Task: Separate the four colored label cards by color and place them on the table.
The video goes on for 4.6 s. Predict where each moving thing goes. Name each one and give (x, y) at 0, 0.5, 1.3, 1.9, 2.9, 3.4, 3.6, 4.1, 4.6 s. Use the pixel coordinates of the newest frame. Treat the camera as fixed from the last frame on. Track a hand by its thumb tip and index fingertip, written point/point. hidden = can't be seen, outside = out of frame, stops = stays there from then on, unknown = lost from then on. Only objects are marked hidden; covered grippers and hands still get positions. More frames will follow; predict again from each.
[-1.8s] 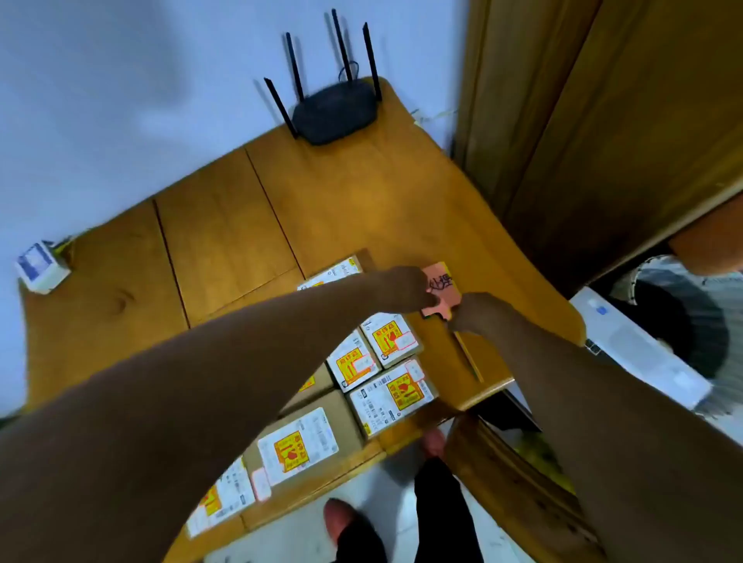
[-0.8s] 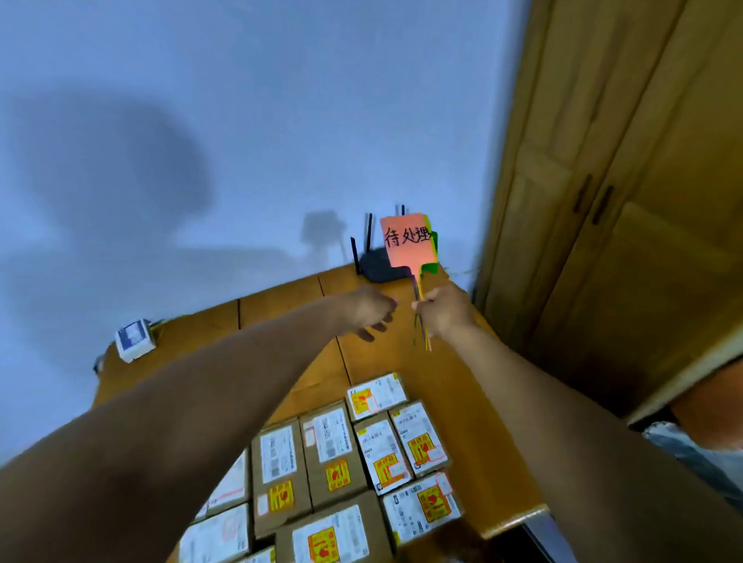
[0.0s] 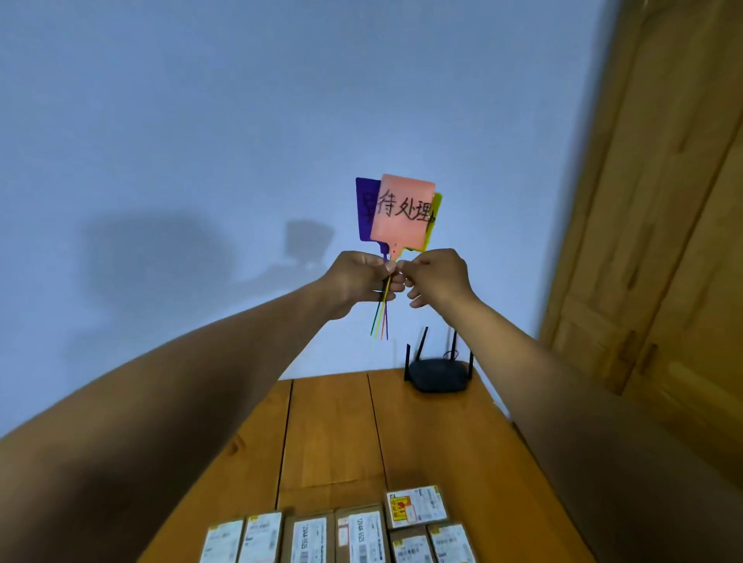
pink label card: (403, 211) (364, 212) (149, 336) (187, 364) (206, 446) stops
yellow label card: (432, 218) (339, 207) (118, 343) (130, 376) (130, 460) (130, 397) (131, 360) (202, 308) (297, 401)
green label card: (398, 250) (325, 207) (92, 345) (96, 385) (101, 466) (96, 401) (92, 364) (160, 309) (226, 403)
purple label card: (368, 209) (308, 210) (80, 349) hidden hidden hidden hidden hidden (245, 412)
left hand: (393, 266)/(397, 275) (346, 270)/(350, 277) (133, 384)/(132, 389) (148, 408)/(141, 409) (132, 496)/(130, 501) (126, 433)/(125, 434) (127, 398)/(120, 399) (188, 348)/(191, 353) (248, 434)/(249, 435)
right hand: (402, 264)/(408, 280) (345, 260)/(345, 273) (133, 371)/(125, 379) (168, 396)/(166, 400) (200, 466)/(204, 468) (138, 421)/(133, 424) (127, 383)/(124, 385) (200, 339)/(198, 340) (296, 427)/(297, 423)

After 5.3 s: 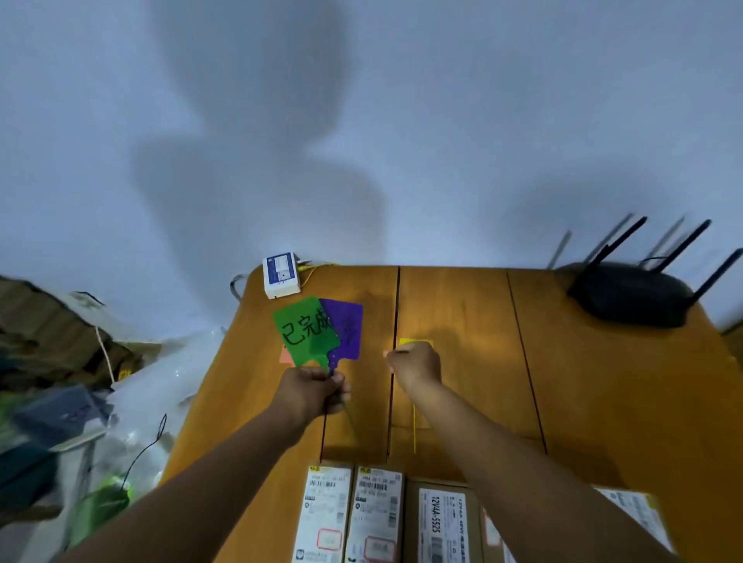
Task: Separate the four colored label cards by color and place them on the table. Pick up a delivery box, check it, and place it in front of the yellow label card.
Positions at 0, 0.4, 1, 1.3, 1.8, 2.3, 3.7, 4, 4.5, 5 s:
green label card: (305, 330) (369, 183) (679, 207) (693, 271) (517, 353) (508, 366) stops
purple label card: (342, 329) (428, 203) (677, 229) (550, 279) (427, 368) (468, 309) (612, 385) stops
small box with white shipping label: (636, 514) (636, 514) (636, 514) (636, 514) (636, 514) (636, 514) (623, 518) (619, 516) (643, 481) outside
left hand: (339, 381)/(340, 386) (414, 282)/(417, 292) (737, 356)/outside (629, 364)/(615, 357) (456, 417)/(458, 418) (502, 357)/(499, 361) (631, 505)/(598, 465) (620, 551)/(606, 490) (632, 521)/(611, 447) outside/(654, 224)
right hand: (383, 350)/(384, 360) (392, 251)/(411, 288) outside (724, 346)/(717, 379) (532, 388)/(528, 396) (538, 342)/(538, 361) (666, 428)/(672, 420) (660, 539)/(633, 464) (671, 508)/(655, 430) outside

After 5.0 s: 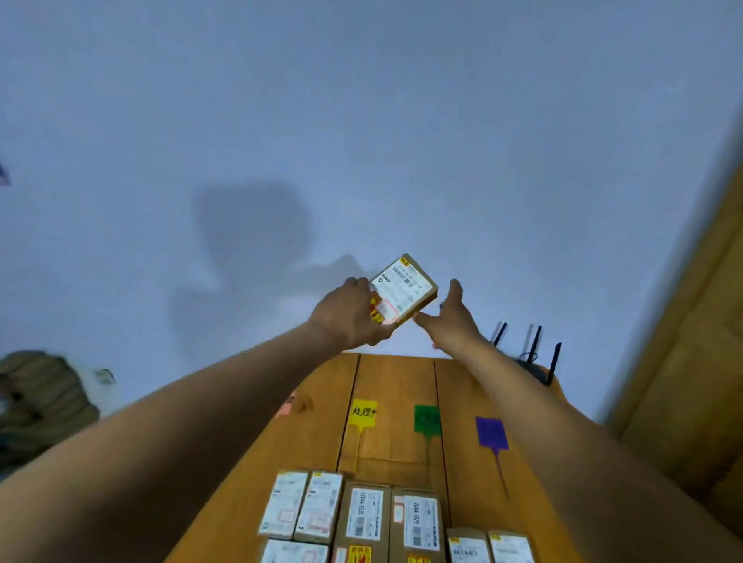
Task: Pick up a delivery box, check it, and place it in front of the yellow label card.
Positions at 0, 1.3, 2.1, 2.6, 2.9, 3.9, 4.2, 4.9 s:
small box with white shipping label: (401, 291) (233, 244) (278, 362) (372, 396) (394, 375) (378, 415) (380, 412) (388, 413)
left hand: (394, 327)/(370, 290) (182, 254)/(173, 232) (229, 381)/(228, 348) (337, 419)/(334, 387) (369, 380)/(367, 374) (367, 415)/(367, 410) (369, 425)/(372, 415) (376, 431)/(377, 416)
right hand: (413, 311)/(452, 275) (260, 252)/(275, 218) (294, 393)/(311, 354) (392, 411)/(389, 406) (410, 391)/(407, 383) (385, 419)/(388, 417) (384, 419)/(385, 415) (395, 424)/(393, 414)

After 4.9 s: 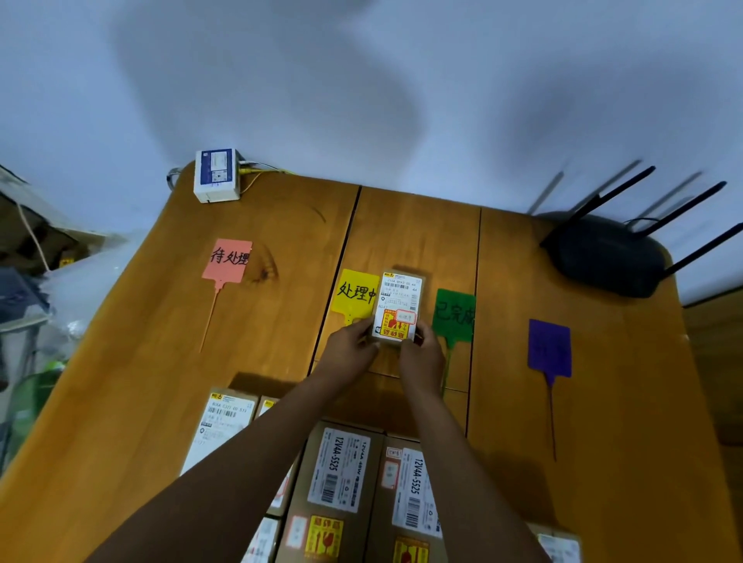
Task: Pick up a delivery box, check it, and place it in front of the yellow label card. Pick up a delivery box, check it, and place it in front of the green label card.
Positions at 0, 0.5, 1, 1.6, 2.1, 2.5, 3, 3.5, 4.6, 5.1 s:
flat brown adapter box: (336, 492) (336, 492) (331, 501) (338, 495) (338, 490) (325, 465) hidden hidden hidden hidden
left hand: (374, 346)/(379, 317) (346, 376)/(341, 357) (315, 436)/(316, 408) (326, 498)/(339, 472) (318, 497)/(320, 496) (270, 492)/(284, 468) unknown
right hand: (408, 337)/(407, 319) (403, 386)/(392, 383) (366, 462)/(362, 467) (376, 492)/(370, 491) (371, 485)/(357, 503) (369, 476)/(349, 471) unknown

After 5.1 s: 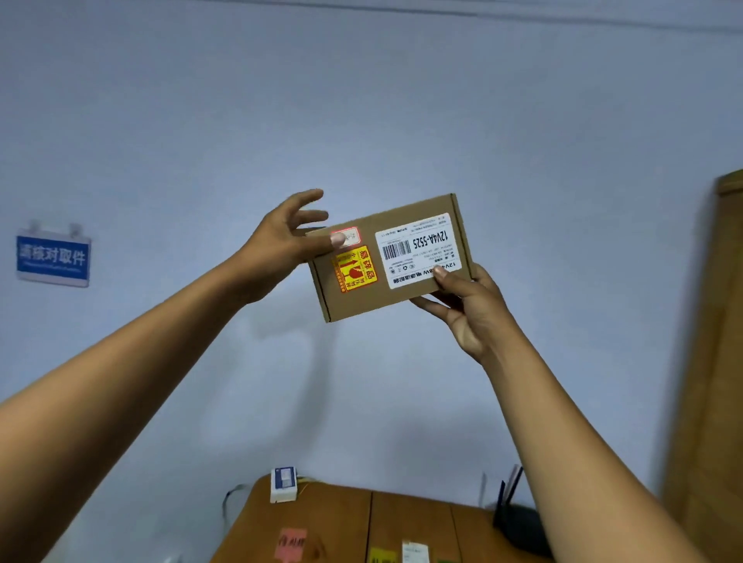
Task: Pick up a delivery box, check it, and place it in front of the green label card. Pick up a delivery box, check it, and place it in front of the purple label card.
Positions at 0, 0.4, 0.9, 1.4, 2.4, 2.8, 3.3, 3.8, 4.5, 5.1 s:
flat brown adapter box: (390, 257) (416, 266) (464, 317) (408, 258) (516, 430) (512, 519) outside outside outside outside
left hand: (338, 238)/(321, 196) (358, 268)/(360, 239) (423, 328)/(424, 306) (397, 296)/(396, 277) (477, 432)/(463, 422) (482, 521)/(468, 515) outside outside outside outside
right hand: (432, 278)/(438, 266) (469, 293)/(468, 281) (458, 258)/(474, 225) (470, 267)/(503, 250) (563, 440)/(560, 432) (549, 520)/(552, 519) (524, 561)/(526, 560) outside outside outside

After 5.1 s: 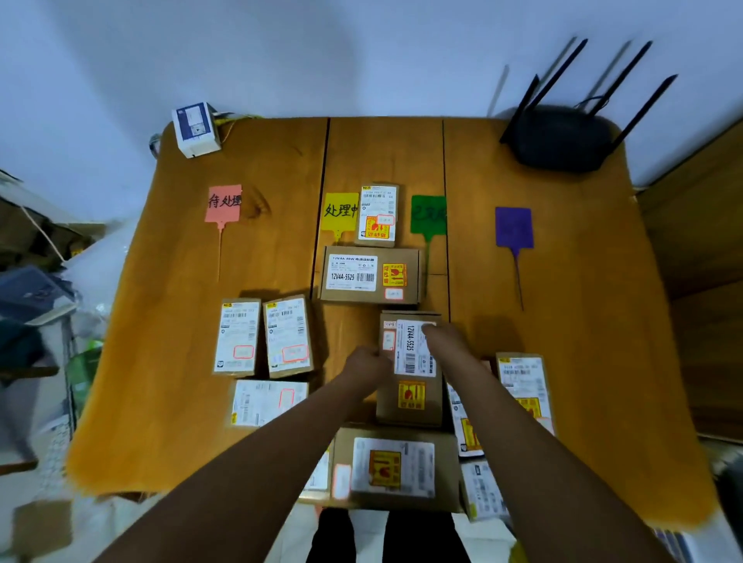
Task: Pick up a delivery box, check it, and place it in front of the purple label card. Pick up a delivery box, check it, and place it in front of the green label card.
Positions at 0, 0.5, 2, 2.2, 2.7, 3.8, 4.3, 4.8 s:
flat brown adapter box: (410, 367) (403, 328) hidden (611, 27) (629, 206) (574, 243) (574, 243) hidden
small box with white shipping label: (526, 392) (526, 392) (526, 392) (526, 392) (526, 392) (526, 392) (536, 397) (585, 281)
left hand: (392, 358)/(398, 361) (363, 340)/(380, 325) unknown
right hand: (425, 328)/(419, 336) (431, 295)/(420, 290) unknown

